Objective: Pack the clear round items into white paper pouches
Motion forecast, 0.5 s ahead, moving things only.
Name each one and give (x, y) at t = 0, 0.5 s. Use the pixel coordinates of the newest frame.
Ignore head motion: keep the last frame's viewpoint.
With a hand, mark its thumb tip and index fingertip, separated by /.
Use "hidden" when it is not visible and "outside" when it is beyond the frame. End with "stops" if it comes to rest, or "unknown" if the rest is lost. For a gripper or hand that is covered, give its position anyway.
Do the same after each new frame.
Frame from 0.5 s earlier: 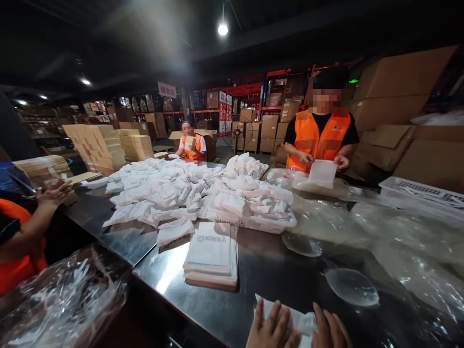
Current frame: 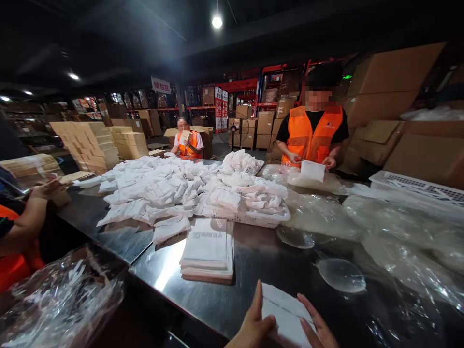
white paper pouch: (286, 314) (198, 186)
left hand: (276, 317)/(263, 282) (189, 224)/(199, 214)
right hand: (304, 316)/(298, 297) (316, 316)/(294, 306)

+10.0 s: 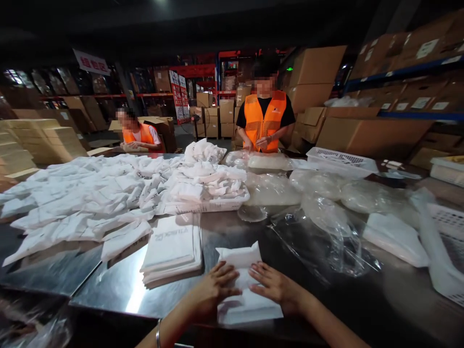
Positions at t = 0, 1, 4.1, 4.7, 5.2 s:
white paper pouch: hidden hidden (180, 223) (233, 277) (221, 287)
white paper pouch: hidden hidden hidden (157, 260) (167, 252)
left hand: (230, 302)/(242, 293) (214, 276)/(217, 290) (165, 244)/(171, 228) (221, 279)/(229, 271) (177, 278)/(187, 264)
right hand: (263, 300)/(247, 288) (263, 277)/(258, 281) (316, 217)/(313, 219) (314, 220)/(316, 220) unknown

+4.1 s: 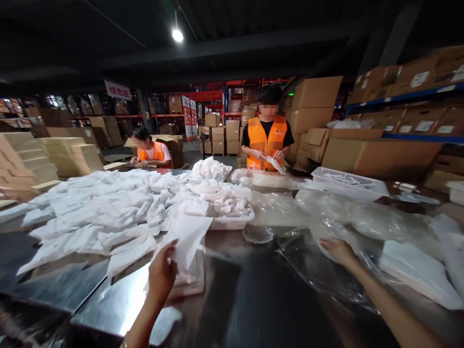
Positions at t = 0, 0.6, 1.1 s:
white paper pouch: (185, 240) (237, 305) (223, 315)
white paper pouch: hidden (160, 279) (170, 271)
left hand: (169, 262)/(176, 245) (224, 305)/(232, 297) (178, 301)/(189, 286)

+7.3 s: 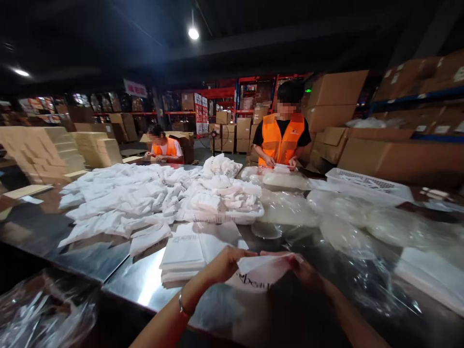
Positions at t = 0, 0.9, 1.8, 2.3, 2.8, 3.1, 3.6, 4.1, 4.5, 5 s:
white paper pouch: (260, 274) (258, 290) (262, 292) (255, 292) (225, 261) (145, 190) hidden hidden hidden hidden
white paper pouch: (218, 240) (218, 240) (218, 240) (218, 240) (218, 240) (218, 240) (212, 235) (211, 236) (244, 281) (246, 280)
clear round disc: hidden hidden hidden hidden hidden hidden (342, 240) (338, 234) (339, 237) (335, 247)
left hand: (244, 265)/(253, 272) (238, 277)/(238, 293) (252, 290)/(260, 277) (244, 298)/(247, 270) (206, 256)/(204, 247) (188, 236)/(193, 225) (196, 251)/(200, 247) (192, 244)/(201, 237) (248, 326)/(249, 323) (243, 309)/(245, 312)
right hand: (288, 256)/(266, 262) (277, 283)/(279, 304) (270, 281)/(275, 290) (262, 282)/(256, 266) unknown

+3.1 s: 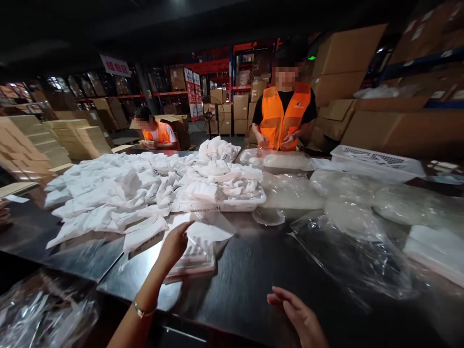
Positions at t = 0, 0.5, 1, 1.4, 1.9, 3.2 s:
white paper pouch: (210, 231) (212, 229) (209, 232) (248, 275) (250, 276) (250, 282)
clear round disc: hidden (349, 222) (344, 215) (345, 218) (342, 229) (297, 269)
left hand: (184, 229)/(189, 217) (195, 242)/(200, 237) (190, 236)/(200, 227) (252, 312)/(253, 310) (247, 296)/(248, 300) (238, 302)/(248, 297)
right hand: (286, 297)/(270, 289) (343, 239)/(344, 230) (347, 223)/(347, 222) (335, 224)/(339, 224) (333, 231)/(332, 235) (291, 274)/(282, 278)

